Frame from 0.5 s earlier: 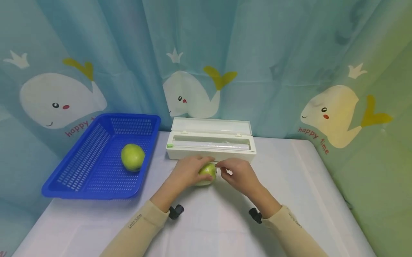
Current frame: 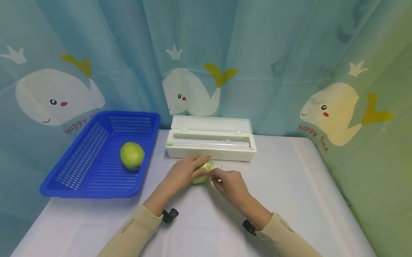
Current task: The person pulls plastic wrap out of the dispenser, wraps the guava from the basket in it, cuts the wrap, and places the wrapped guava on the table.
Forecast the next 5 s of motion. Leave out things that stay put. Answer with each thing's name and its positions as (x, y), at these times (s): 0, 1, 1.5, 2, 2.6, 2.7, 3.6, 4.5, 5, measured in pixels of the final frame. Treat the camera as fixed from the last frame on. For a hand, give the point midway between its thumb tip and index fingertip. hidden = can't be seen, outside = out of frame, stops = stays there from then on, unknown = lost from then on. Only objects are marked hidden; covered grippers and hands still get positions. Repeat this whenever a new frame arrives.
left hand: (209, 163) (206, 160) (205, 161) (205, 162) (203, 159) (204, 159) (205, 170) (187, 160) (186, 158)
right hand: (212, 178) (221, 163) (207, 177) (212, 177) (200, 190) (198, 194) (202, 173) (206, 180) (206, 182)

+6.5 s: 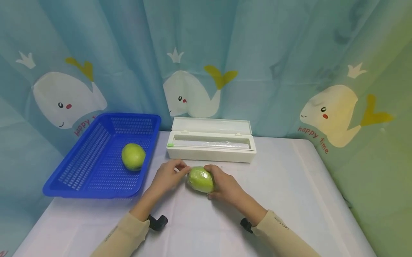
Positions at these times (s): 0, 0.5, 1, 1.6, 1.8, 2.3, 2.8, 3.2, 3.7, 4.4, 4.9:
green guava in plastic wrap: (202, 179) (201, 179) (201, 180) (202, 180) (200, 180) (200, 180) (201, 180) (201, 180) (209, 174) (227, 172) (244, 170)
left hand: (189, 170) (187, 171) (187, 171) (188, 172) (188, 172) (189, 170) (187, 163) (193, 165) (189, 164) (215, 166) (232, 165)
right hand: (207, 183) (206, 184) (206, 184) (207, 184) (206, 184) (206, 184) (206, 184) (205, 184) (210, 178) (233, 169) (251, 169)

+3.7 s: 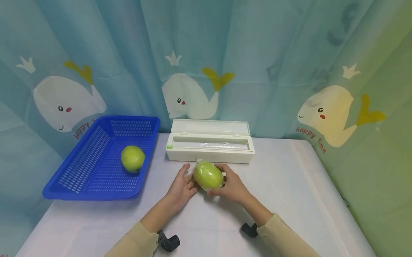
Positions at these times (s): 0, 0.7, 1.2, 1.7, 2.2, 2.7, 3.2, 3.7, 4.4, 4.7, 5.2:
green guava in plastic wrap: (208, 175) (226, 173) (242, 170) (255, 170) (268, 168) (278, 169) (282, 169) stops
left hand: (189, 165) (214, 166) (231, 166) (246, 168) (257, 168) (267, 169) (272, 172) (271, 173) (235, 166) (204, 163) (197, 142)
right hand: (210, 179) (232, 170) (250, 169) (264, 168) (278, 167) (287, 167) (291, 167) (292, 165) (295, 156) (266, 157) (234, 145)

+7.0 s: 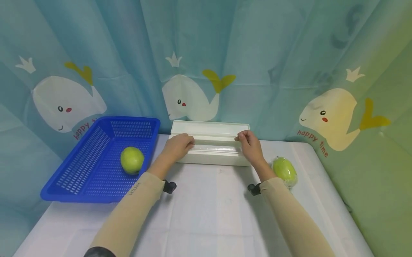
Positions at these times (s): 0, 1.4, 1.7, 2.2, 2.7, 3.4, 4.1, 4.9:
clear plastic wrap sheet: (214, 145) (212, 142) (213, 141) (214, 139) (214, 138) stops
left hand: (193, 145) (185, 136) (184, 133) (184, 130) (184, 127) (182, 124) (182, 123) (180, 120)
right hand: (239, 134) (244, 132) (246, 130) (248, 127) (250, 125) (252, 122) (256, 120) (259, 117)

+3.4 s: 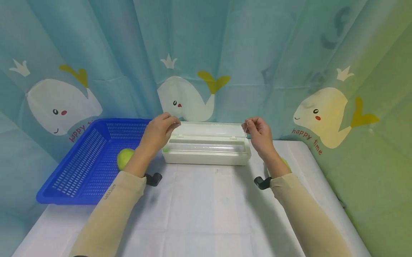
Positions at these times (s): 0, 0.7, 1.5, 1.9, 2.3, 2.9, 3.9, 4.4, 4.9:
clear plastic wrap sheet: (210, 137) (211, 136) (210, 135) (210, 133) (210, 133) (209, 132) (209, 130) stops
left hand: (178, 125) (177, 124) (175, 120) (174, 120) (172, 120) (171, 119) (170, 116) (169, 114) (168, 112)
right hand: (247, 122) (251, 120) (253, 116) (254, 115) (254, 114) (256, 112) (259, 109) (262, 107) (264, 105)

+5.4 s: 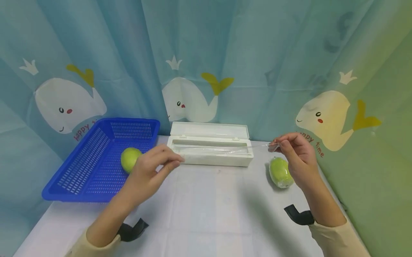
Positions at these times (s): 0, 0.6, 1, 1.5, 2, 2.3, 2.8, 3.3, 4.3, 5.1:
clear plastic wrap sheet: (218, 151) (215, 180) (211, 186) stops
left hand: (180, 163) (178, 219) (177, 222) (180, 220) (179, 219) (179, 222) (178, 219) (145, 180) (119, 150) (111, 152)
right hand: (279, 143) (268, 201) (256, 217) (243, 214) (240, 213) (240, 212) (238, 208) (208, 190) (132, 152) (122, 147)

